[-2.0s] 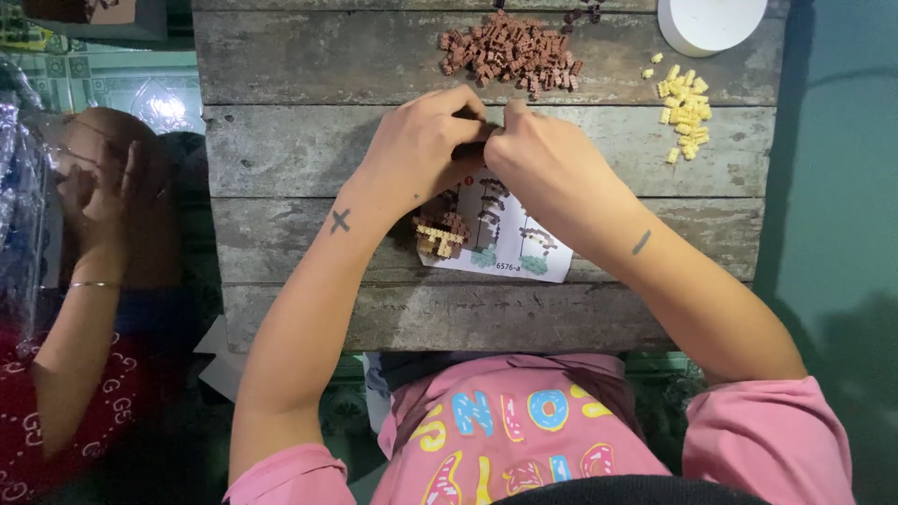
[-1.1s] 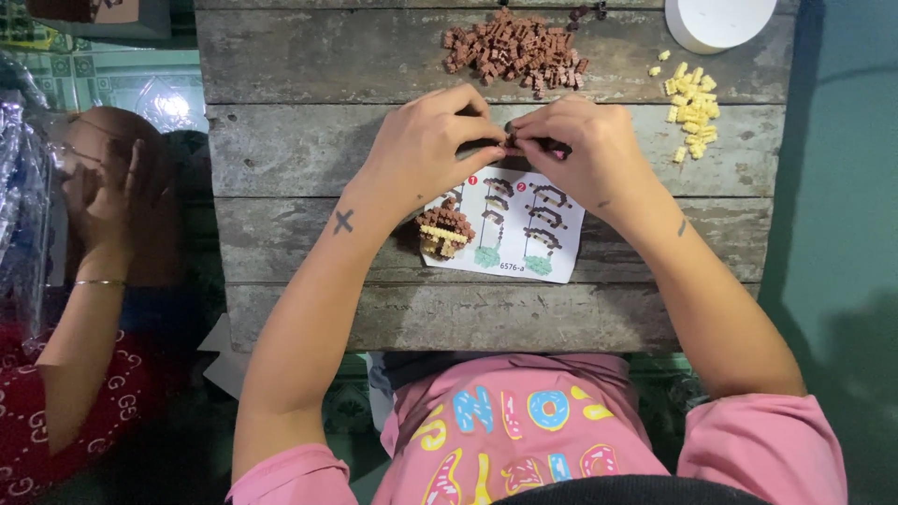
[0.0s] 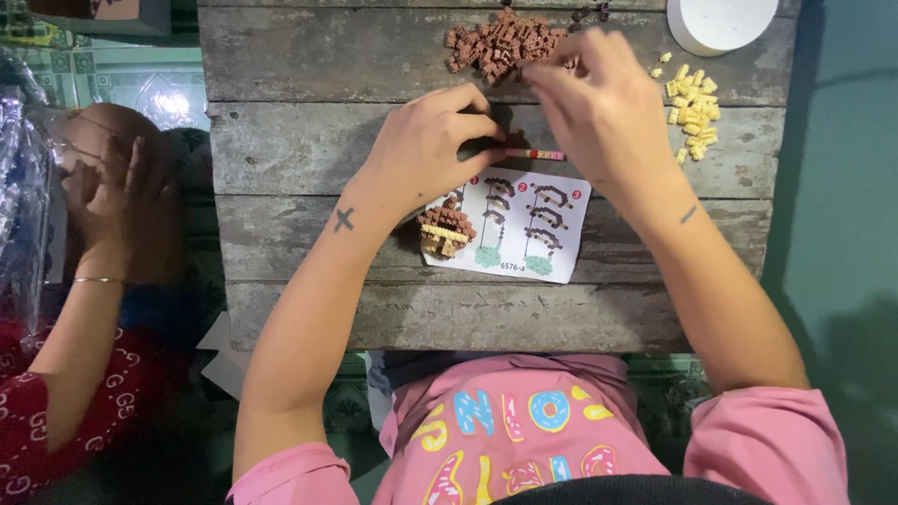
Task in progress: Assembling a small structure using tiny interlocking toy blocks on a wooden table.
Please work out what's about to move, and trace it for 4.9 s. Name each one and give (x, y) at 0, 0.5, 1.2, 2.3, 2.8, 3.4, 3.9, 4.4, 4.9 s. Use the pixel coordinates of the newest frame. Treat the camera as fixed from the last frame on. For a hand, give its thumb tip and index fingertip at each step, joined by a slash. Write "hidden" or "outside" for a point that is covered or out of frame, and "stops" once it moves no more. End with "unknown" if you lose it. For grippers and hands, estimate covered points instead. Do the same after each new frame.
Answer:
left hand: (505, 152)/(495, 141) (502, 149)/(494, 135) (502, 148)/(511, 130) stops
right hand: (533, 82)/(540, 73) (533, 70)/(535, 67) (576, 131)/(571, 131) (531, 142)/(529, 135) (544, 86)/(552, 78) (560, 115)/(556, 109) (570, 133)/(567, 126) (563, 130)/(554, 129) (543, 133)/(538, 130)

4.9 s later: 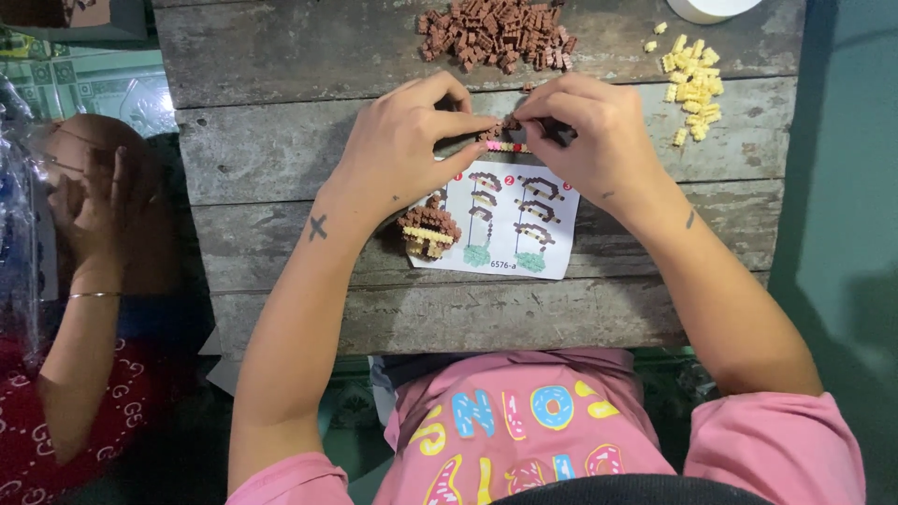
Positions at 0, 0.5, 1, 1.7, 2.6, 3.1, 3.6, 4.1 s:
left hand: (483, 143)/(495, 122) (486, 143)/(493, 122) (487, 143)/(494, 122) (485, 143)/(492, 125) (487, 138)/(491, 113) (506, 128)/(514, 110) (494, 134)/(498, 117) (501, 125)/(508, 112)
right hand: (528, 121)/(522, 119) (526, 121)/(519, 120) (529, 123)/(519, 120) (583, 72)/(561, 80) (538, 70)/(544, 56) (551, 68)/(549, 61) (546, 99)/(532, 80) (517, 122)/(521, 102)

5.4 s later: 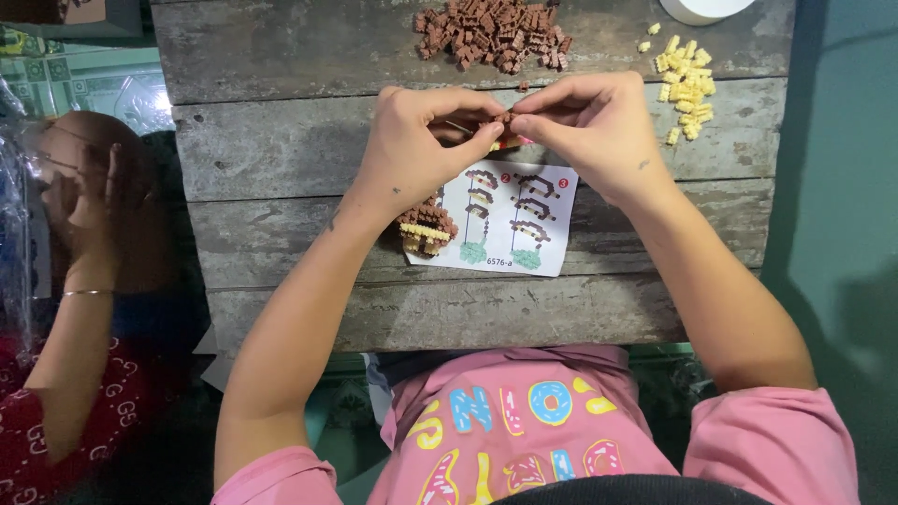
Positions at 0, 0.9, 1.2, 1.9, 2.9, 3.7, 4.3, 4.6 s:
left hand: (499, 124)/(510, 119) (483, 121)/(493, 118) (486, 130)/(493, 117) (493, 145)/(496, 116) stops
right hand: (508, 121)/(513, 112) (541, 30)/(549, 28) (550, 36)/(560, 36) (544, 117)/(540, 119) (514, 123)/(519, 129) (544, 35)/(545, 24) (536, 44)/(538, 26) (541, 42)/(545, 41)

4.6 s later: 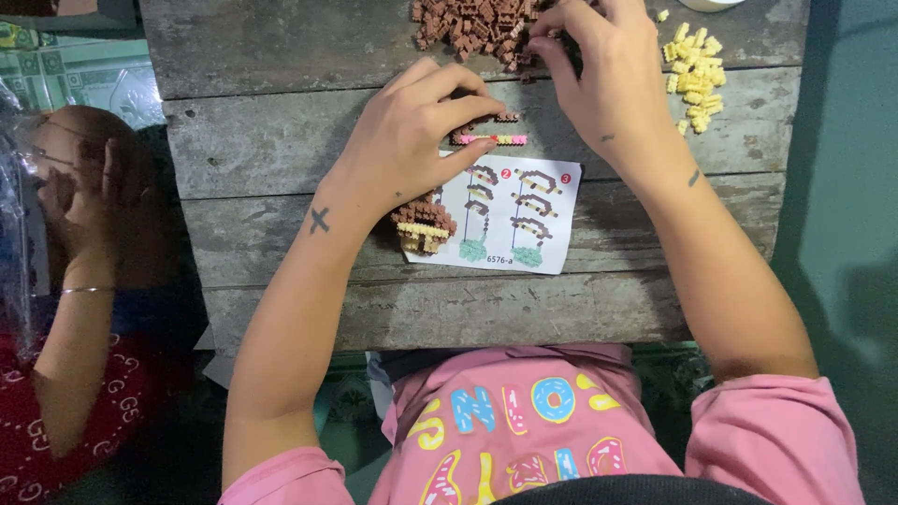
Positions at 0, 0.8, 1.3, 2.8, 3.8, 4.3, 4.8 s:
left hand: (489, 140)/(499, 109) (497, 126)/(491, 96) (489, 111)/(497, 91) (495, 114)/(502, 100) (487, 128)/(487, 106) (482, 128)/(486, 114) (485, 129)/(486, 89)
right hand: (543, 32)/(547, 32) (538, 100)/(532, 84) (519, 101)/(519, 90) (507, 119)/(511, 102) (525, 21)/(538, 22) (524, 34)/(527, 16) (528, 36)/(540, 32)

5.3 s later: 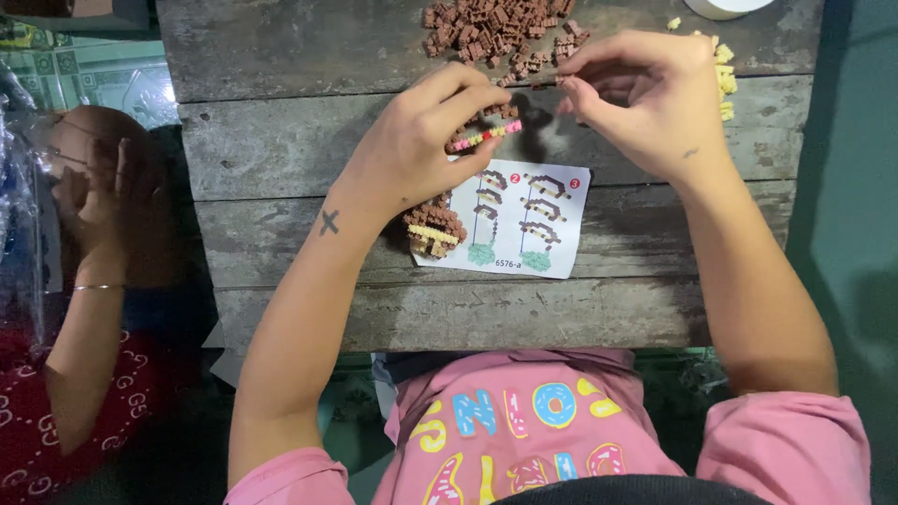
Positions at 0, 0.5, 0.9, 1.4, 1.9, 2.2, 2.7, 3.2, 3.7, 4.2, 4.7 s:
brown block assembly with pink and yellow strip: (484, 126) (485, 123) (481, 119) (479, 120) (481, 124) (482, 127) (479, 126) (507, 129) stops
tiny brown block: (560, 81) (540, 105) (526, 111) (522, 115) hidden hidden hidden hidden hidden hidden hidden
left hand: (495, 132)/(506, 99) (498, 132)/(515, 98) (499, 124)/(511, 92) (500, 127)/(511, 94) (500, 129)/(517, 103) (505, 131)/(517, 107) (506, 125)/(511, 114) (510, 122)/(497, 116) (505, 112)/(507, 92) (505, 111)/(506, 97) (504, 117)/(506, 100)
right hand: (561, 80)/(560, 74) (537, 111)/(535, 94) (524, 119)/(531, 102) (523, 119)/(530, 108) (520, 124)/(530, 108) (524, 124)/(528, 112) (521, 129)/(527, 116) (515, 122)/(522, 101) (510, 123)/(517, 107) (511, 125)/(519, 106) (512, 118)/(512, 111)

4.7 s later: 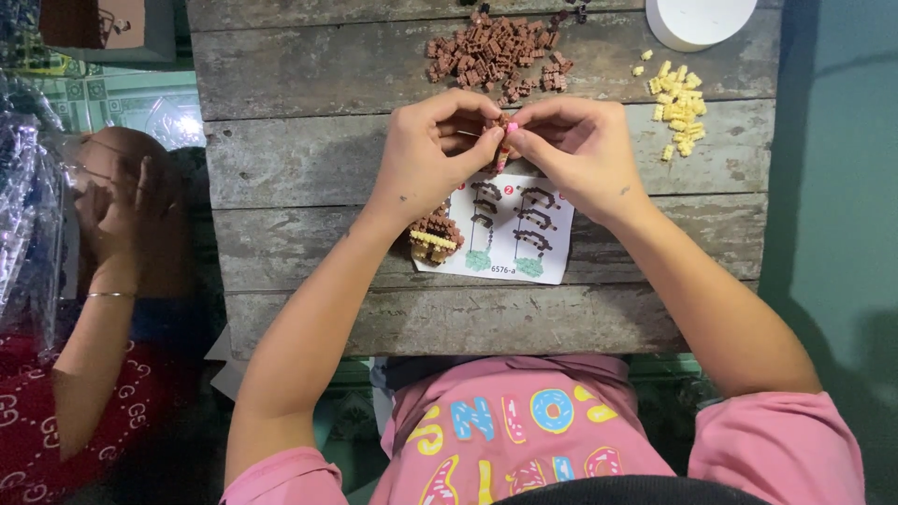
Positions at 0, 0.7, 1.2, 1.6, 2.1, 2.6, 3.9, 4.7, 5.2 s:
brown block assembly with pink and yellow strip: (502, 140) (503, 143) (470, 132) (467, 140) (482, 129) (493, 130) (495, 129) (481, 130) (478, 131)
left hand: (499, 133)/(500, 118) (502, 138)/(507, 125) (472, 126)/(484, 109) (471, 135)/(474, 134) (484, 143)/(482, 135) (482, 144)/(493, 132) (483, 145)/(494, 131) (455, 129)/(483, 93) (422, 245)/(427, 203)
right hand: (506, 133)/(506, 127) (510, 131)/(509, 125) (532, 108)/(534, 102) (531, 115)/(531, 110) (528, 138)/(526, 133) (514, 141)/(516, 141) (512, 143)/(512, 136) (529, 149)/(530, 137) (484, 144)/(466, 134)

